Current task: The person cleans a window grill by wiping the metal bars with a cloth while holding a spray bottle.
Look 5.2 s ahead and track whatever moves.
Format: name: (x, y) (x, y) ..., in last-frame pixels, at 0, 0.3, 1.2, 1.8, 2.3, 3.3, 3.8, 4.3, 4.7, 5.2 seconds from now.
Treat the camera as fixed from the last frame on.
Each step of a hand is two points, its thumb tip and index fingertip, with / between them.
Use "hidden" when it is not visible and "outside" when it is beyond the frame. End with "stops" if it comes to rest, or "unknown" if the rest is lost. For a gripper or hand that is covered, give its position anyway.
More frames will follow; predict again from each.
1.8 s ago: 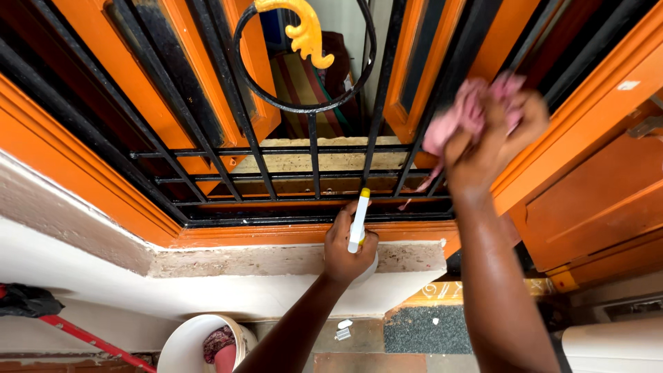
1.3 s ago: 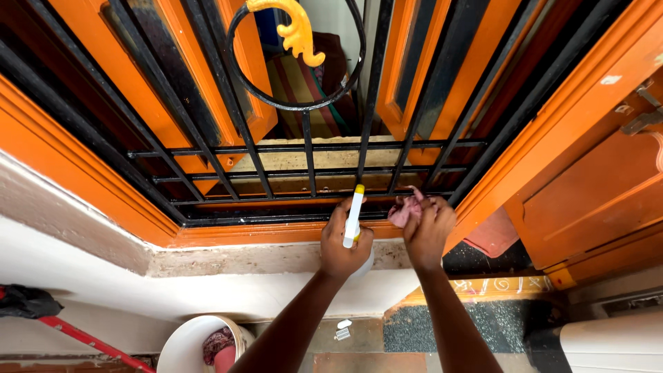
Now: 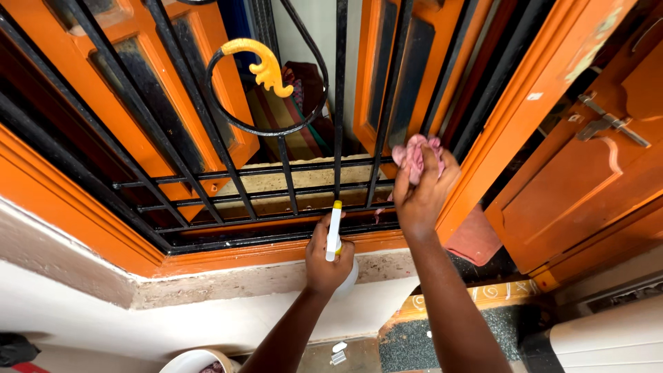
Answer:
pink cloth: (417, 157) (402, 191) (437, 97) (412, 168) (396, 208) (401, 186) (392, 200) (443, 55) (407, 154) (409, 169)
right hand: (407, 163)/(427, 145) (398, 195)/(416, 178) (433, 96)/(462, 75) (408, 174)/(425, 161) (395, 210)/(409, 196) (399, 192)/(415, 179) (397, 199)/(412, 187) (448, 60)/(469, 21) (405, 149)/(425, 129) (407, 173)/(425, 160)

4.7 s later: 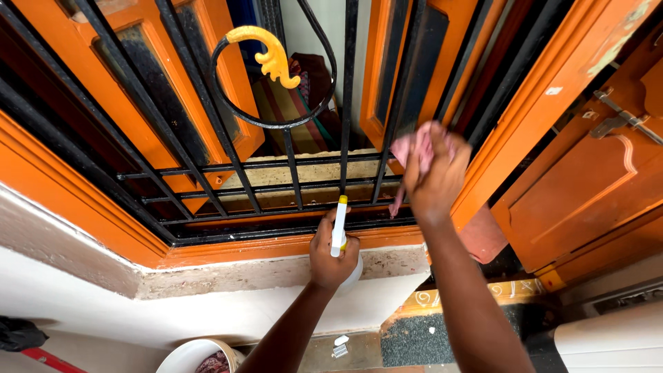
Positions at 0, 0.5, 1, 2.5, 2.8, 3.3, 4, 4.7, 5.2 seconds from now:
pink cloth: (417, 148) (419, 164) (404, 205) (404, 197) (399, 230) (522, 93) (452, 173) (505, 92) (449, 171)
white spray bottle with yellow nozzle: (341, 246) (341, 248) (342, 248) (343, 247) (348, 249) (351, 248) stops
left hand: (352, 239)/(341, 210) (352, 239)/(341, 212) (351, 239)/(342, 212) (353, 237)/(343, 210) (359, 238)/(354, 212) (363, 240)/(354, 213) stops
right hand: (415, 142)/(437, 121) (416, 168)/(435, 154) (401, 208)/(417, 197) (404, 198)/(424, 181) (400, 231)/(413, 223) (511, 101)/(559, 75) (447, 181)/(473, 173) (501, 98)/(532, 76) (451, 182)/(468, 175)

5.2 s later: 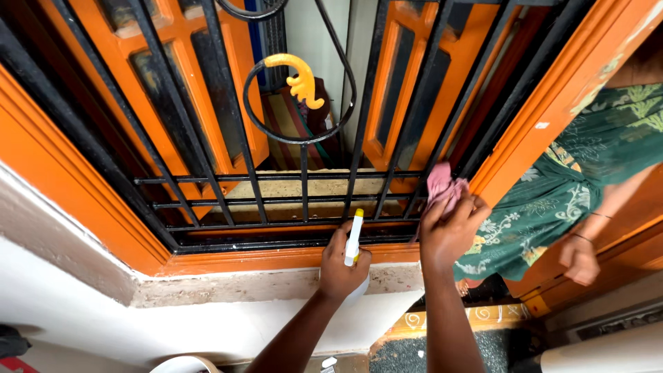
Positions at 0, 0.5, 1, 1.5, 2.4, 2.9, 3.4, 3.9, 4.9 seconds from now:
pink cloth: (443, 189) (444, 188) (429, 143) (429, 156) (429, 159) (430, 161) (422, 103) (416, 174) (418, 147)
white spray bottle with yellow nozzle: (353, 257) (348, 258) (350, 257) (341, 268) (341, 268) (341, 268) (344, 252) (325, 261) (284, 266)
left hand: (363, 251)/(354, 224) (363, 262)/(339, 221) (365, 262)/(344, 226) (335, 243)/(316, 210) (382, 302)/(386, 291) (334, 287)/(329, 289) (360, 265)/(340, 233) (338, 250)/(331, 244) (296, 245)/(288, 250)
right hand: (445, 199)/(461, 193) (455, 184)/(473, 178) (431, 131)/(450, 126) (422, 152)/(442, 147) (424, 155)/(443, 147) (424, 159)/(442, 155) (417, 117)/(425, 103) (403, 178)/(414, 175) (409, 153)/(427, 138)

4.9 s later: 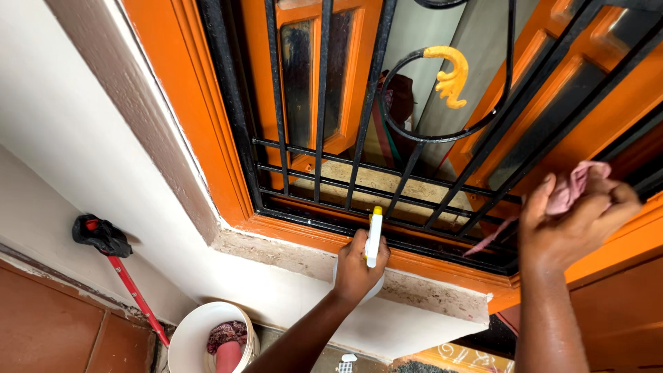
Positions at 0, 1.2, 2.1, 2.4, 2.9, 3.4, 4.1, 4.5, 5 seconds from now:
pink cloth: (570, 189) (637, 211) (520, 262) (487, 277) (621, 169) (555, 210) (489, 246) (526, 178) (471, 225)
right hand: (552, 191)/(588, 182) (629, 213)/outside (527, 272)/(535, 272) (498, 276)/(509, 278) (608, 172)/outside (554, 203)/(583, 209) (494, 242)/(520, 234) (513, 169)/(566, 159) (461, 226)/(496, 218)

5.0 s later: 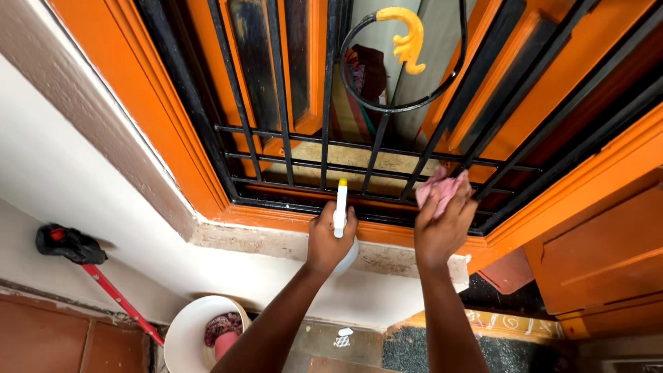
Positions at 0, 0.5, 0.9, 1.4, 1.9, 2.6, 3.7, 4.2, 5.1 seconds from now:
pink cloth: (441, 192) (419, 211) (444, 130) (409, 200) (391, 161) (362, 208) (319, 127) (320, 190) (273, 122)
white spray bottle with yellow nozzle: (340, 230) (315, 227) (312, 227) (314, 229) (314, 227) (314, 227) (294, 223) (277, 225) (255, 216)
left hand: (353, 212)/(345, 219) (329, 206)/(322, 214) (326, 206)/(316, 218) (329, 208)/(318, 221) (328, 206)/(317, 219) (327, 205)/(316, 217) (304, 201)/(297, 210) (287, 202)/(281, 204) (263, 194)/(257, 205)
right hand: (432, 193)/(464, 182) (420, 201)/(445, 187) (435, 119)/(475, 106) (403, 202)/(430, 190) (378, 156)/(414, 130) (358, 215)/(375, 198) (312, 121)/(335, 110) (315, 195)/(332, 185) (262, 119)/(284, 98)

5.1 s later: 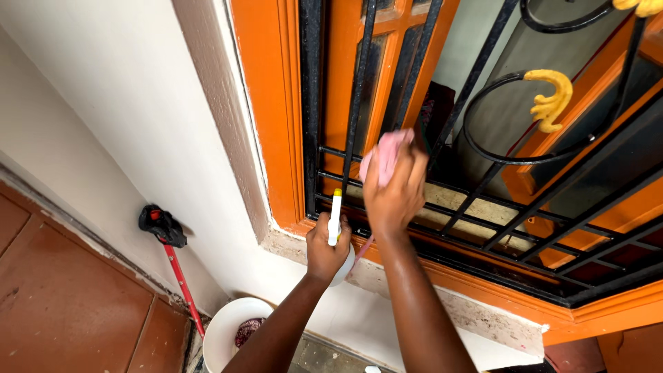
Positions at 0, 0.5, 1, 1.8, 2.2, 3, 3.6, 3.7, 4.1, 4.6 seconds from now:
pink cloth: (385, 159) (371, 241) (436, 159) (398, 233) (502, 192) (441, 245) (497, 189) (493, 188) (453, 233) (512, 258)
white spray bottle with yellow nozzle: (335, 239) (335, 242) (335, 242) (333, 245) (332, 247) (331, 246) (332, 246) (332, 246) (351, 257) (401, 278)
left hand: (347, 220)/(338, 229) (348, 222)/(337, 232) (347, 222)/(338, 232) (347, 224)/(336, 235) (348, 226)/(335, 238) (348, 227)/(335, 239) (347, 226)/(335, 239) (347, 225)/(335, 239) (368, 237)/(361, 248) (421, 261)/(412, 269)
right hand: (375, 153)/(404, 139) (366, 249)/(378, 232) (423, 153)/(456, 139) (400, 230)/(418, 224) (495, 176)/(523, 178) (436, 242)/(457, 244) (490, 179)/(530, 174) (484, 177)/(522, 171) (448, 230)/(474, 224) (509, 249)/(541, 248)

